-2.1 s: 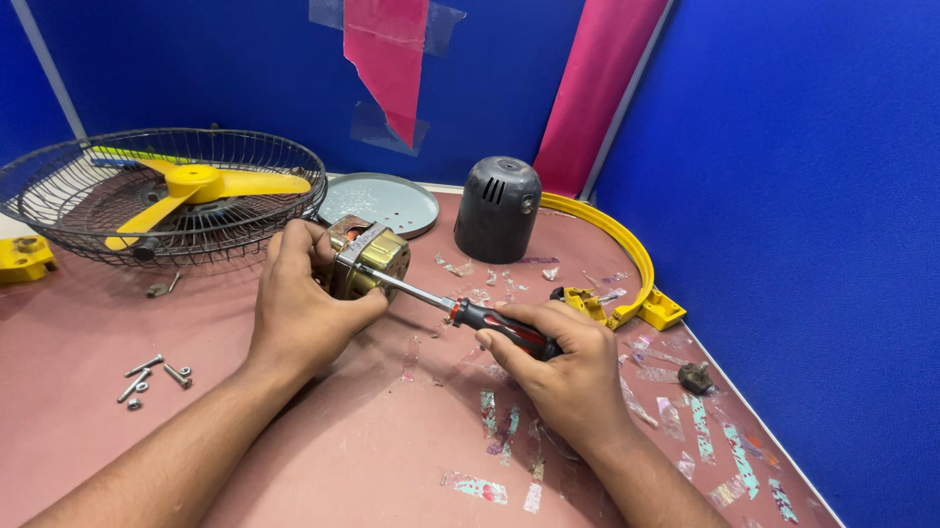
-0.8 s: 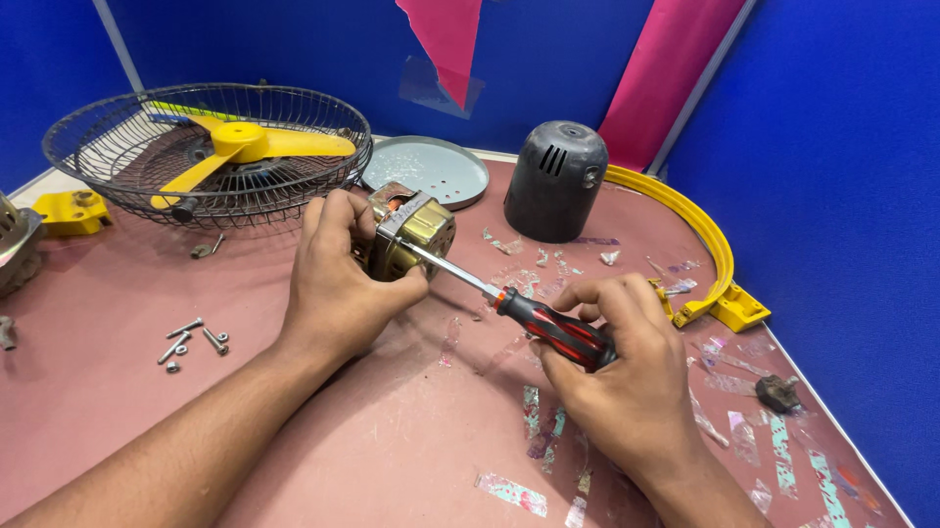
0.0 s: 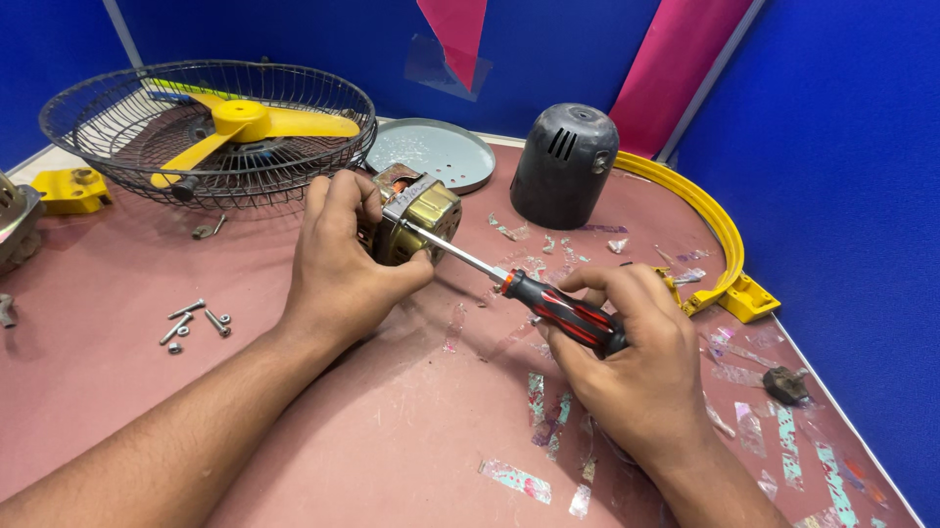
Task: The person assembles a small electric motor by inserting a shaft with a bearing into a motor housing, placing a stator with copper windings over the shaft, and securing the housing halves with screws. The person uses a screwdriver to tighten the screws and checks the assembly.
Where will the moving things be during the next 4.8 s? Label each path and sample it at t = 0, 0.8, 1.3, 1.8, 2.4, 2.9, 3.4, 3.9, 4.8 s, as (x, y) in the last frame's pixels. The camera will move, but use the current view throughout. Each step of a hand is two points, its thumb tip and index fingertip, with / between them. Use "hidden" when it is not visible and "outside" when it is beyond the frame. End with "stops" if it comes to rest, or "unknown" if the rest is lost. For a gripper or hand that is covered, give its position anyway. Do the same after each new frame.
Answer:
red and black screwdriver: (520, 287) (515, 293) (513, 295) (512, 295) (509, 314) (518, 314) stops
left hand: (421, 257)/(375, 216) (420, 259)/(376, 217) (415, 257)/(373, 221) (418, 253)/(378, 213) (415, 267)/(366, 233) (422, 270)/(373, 226) (421, 274)/(370, 231) (412, 274)/(366, 240) (419, 266)/(352, 194)
right hand: (544, 323)/(570, 287) (545, 330)/(572, 304) (533, 329)/(557, 299) (532, 333)/(553, 300) (533, 348)/(548, 317) (560, 359)/(584, 330) (551, 349)/(569, 309) (546, 347)/(574, 320) (539, 351)/(566, 302)

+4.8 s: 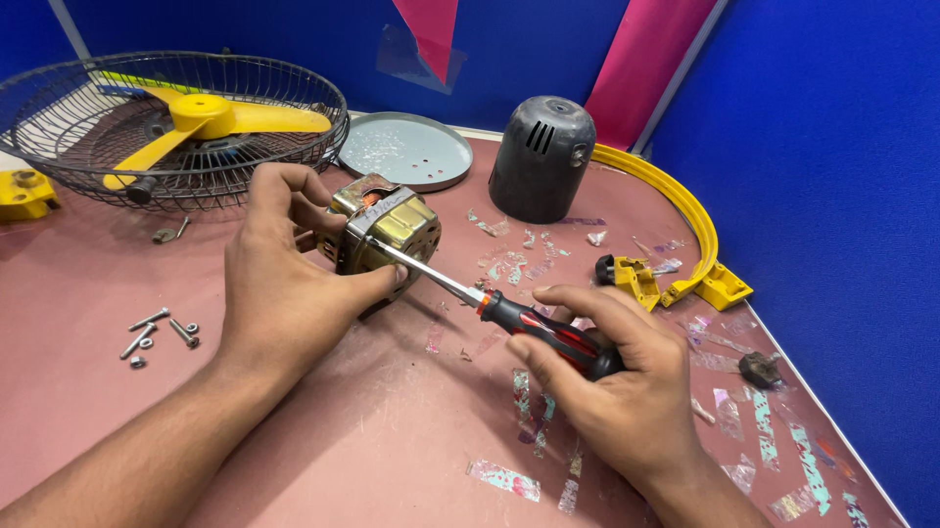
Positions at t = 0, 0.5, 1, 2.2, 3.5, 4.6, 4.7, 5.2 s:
left hand: (395, 267)/(322, 194) (392, 268)/(331, 203) (393, 272)/(332, 207) (403, 278)/(333, 187) (396, 271)/(327, 205) (338, 234)/(323, 195) stops
right hand: (520, 350)/(545, 300) (526, 339)/(535, 318) (527, 343)/(542, 317) (521, 345)/(530, 315) (511, 358)/(526, 317) (524, 343)/(537, 304) stops

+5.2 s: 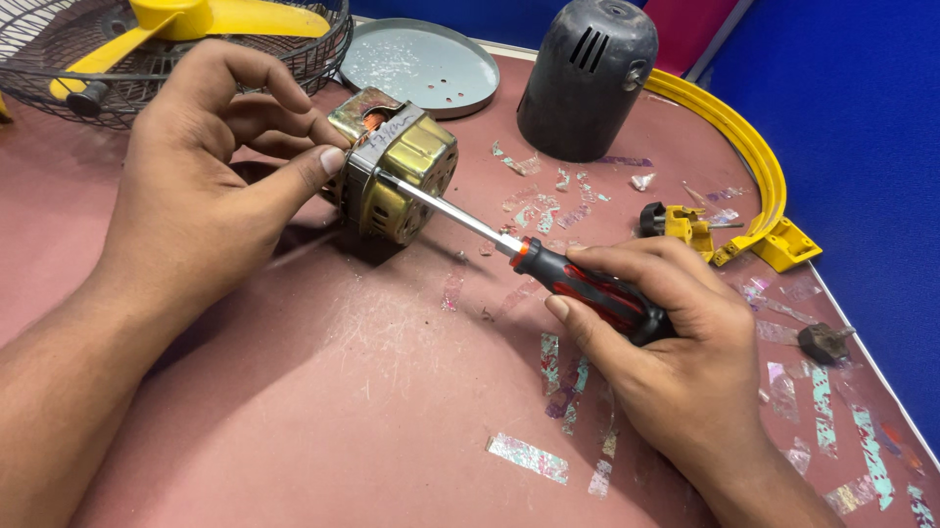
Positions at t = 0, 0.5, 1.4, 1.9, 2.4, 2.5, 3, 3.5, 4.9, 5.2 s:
red and black screwdriver: (532, 260) (530, 268) (526, 260) (528, 264) (541, 267) (564, 257) (618, 206) (612, 210) (616, 204) (606, 203)
left hand: (334, 153)/(291, 102) (334, 156)/(274, 112) (329, 155)/(270, 116) (327, 151)/(267, 117) (288, 123)/(236, 85) (229, 86)/(197, 52) (130, 193)/(122, 161) (135, 246)/(137, 208) unknown
right hand: (561, 305)/(576, 255) (558, 310)/(568, 267) (558, 310)/(579, 269) (570, 298)/(564, 273) (594, 285)/(576, 286) (624, 273)/(602, 273) (686, 243)/(633, 246) (681, 237)/(628, 249) (691, 238)/(626, 247) (612, 279)/(556, 242)

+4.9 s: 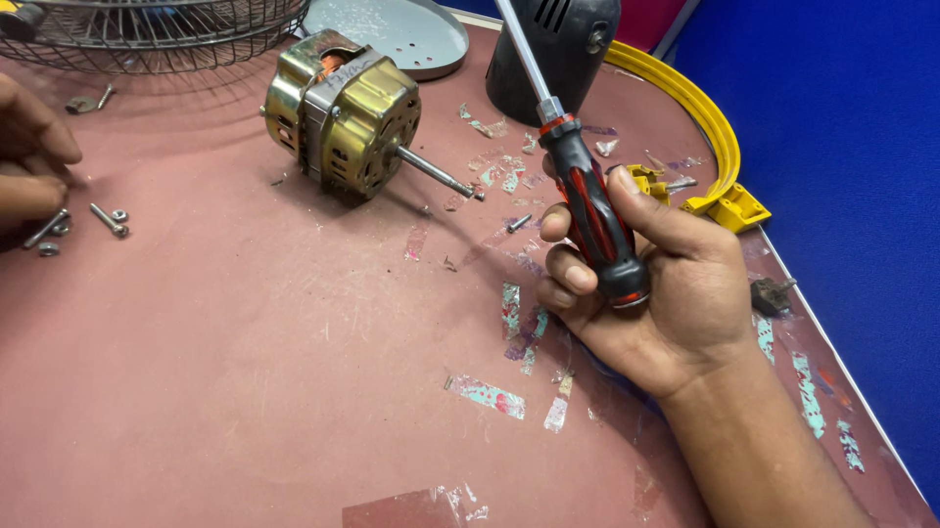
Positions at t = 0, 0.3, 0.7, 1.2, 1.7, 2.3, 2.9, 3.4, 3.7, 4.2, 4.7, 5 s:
red and black screwdriver: (562, 139) (547, 130) (442, 56) (492, 99) (515, 104) (520, 98) (604, 90) (612, 87) (605, 74) (509, 91) (528, 88) (522, 90)
brass motor with shaft: (344, 114) (344, 114) (344, 114) (344, 114) (331, 82) (336, 87) (313, 99) (350, 92) (349, 104) (374, 117) (392, 124) (397, 125)
long steel bolt: hidden hidden hidden (383, 97) hidden hidden (498, 74) (511, 68) (489, 74) (404, 129) (427, 113) (430, 113)
right hand: (632, 172)/(572, 184) (550, 203)/(501, 173) (370, 89)/(363, 128) (421, 129)/(396, 148) (445, 124)/(439, 150) (457, 138)/(417, 126) (521, 104)/(511, 84) (530, 98)/(524, 76) (508, 107)/(500, 83) (431, 143)/(432, 125) (448, 130)/(459, 119) (449, 127)/(455, 119)

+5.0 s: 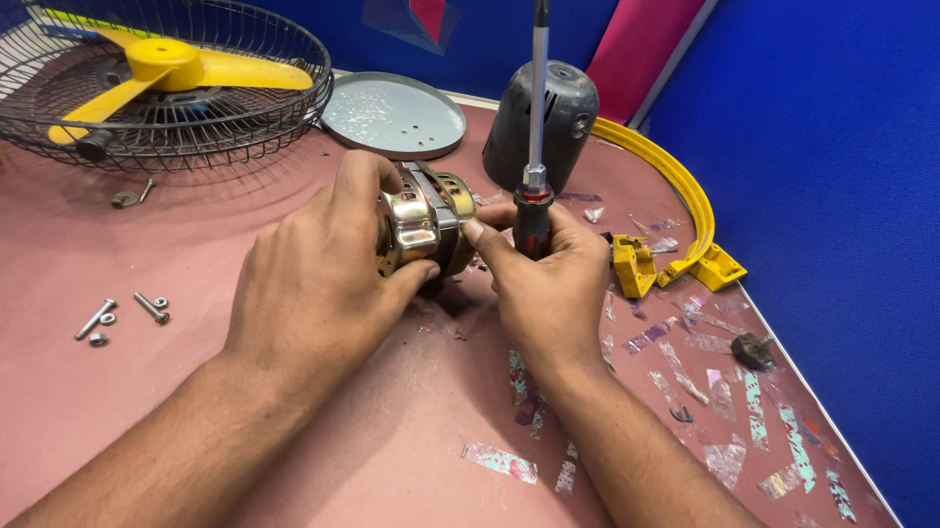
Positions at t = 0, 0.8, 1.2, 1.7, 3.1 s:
red and black screwdriver: (535, 195) (561, 197) (519, 207) (523, 212) (654, 173)
brass motor with shaft: (426, 220) (414, 217) (419, 217) (420, 215) (420, 160)
long steel bolt: (461, 219) (440, 220) hidden hidden hidden
left hand: (428, 269)/(382, 182) (406, 262)/(381, 190) (399, 255)/(395, 186) (430, 258)/(394, 195) (435, 185)/(386, 106)
right hand: (474, 225)/(478, 217) (481, 246)/(497, 239) (469, 267)/(478, 260) (456, 269)/(463, 260) (593, 196)/(607, 183)

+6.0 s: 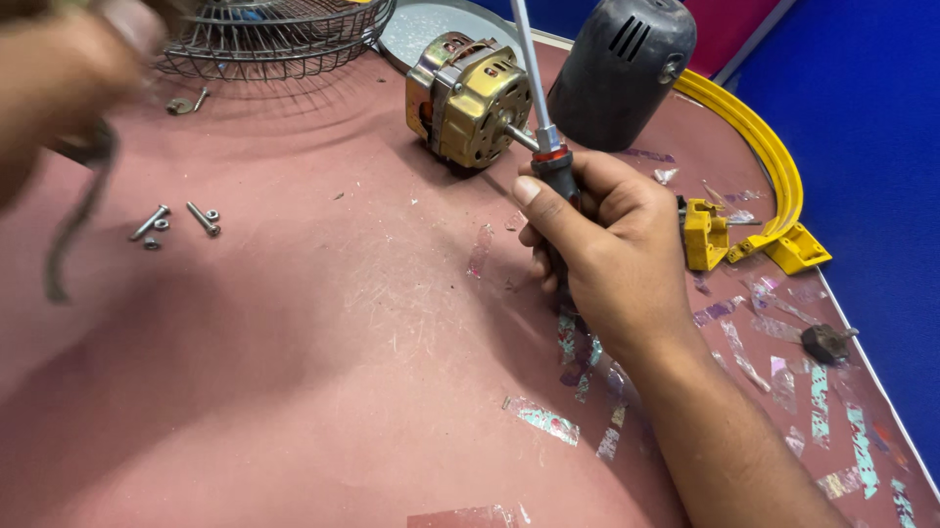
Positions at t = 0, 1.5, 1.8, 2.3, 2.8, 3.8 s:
red and black screwdriver: (552, 161) (582, 112) (579, 109) (596, 130) (638, 45) (652, 163)
silver motor with wires: (139, 22) (367, 220) (367, 220) (367, 220) (347, 197) (364, 173)
left hand: (311, 176)/outside (94, 36)/(143, 28) (199, 258)/(233, 133) (217, 238)/(265, 130) (329, 290)/(387, 128) (351, 263)/(392, 114)
right hand: (525, 185)/(523, 185) (687, 124)/(648, 130) (689, 125)/(651, 132) (739, 100)/(686, 118) (848, 75)/(826, 41) (725, 186)/(811, 109)

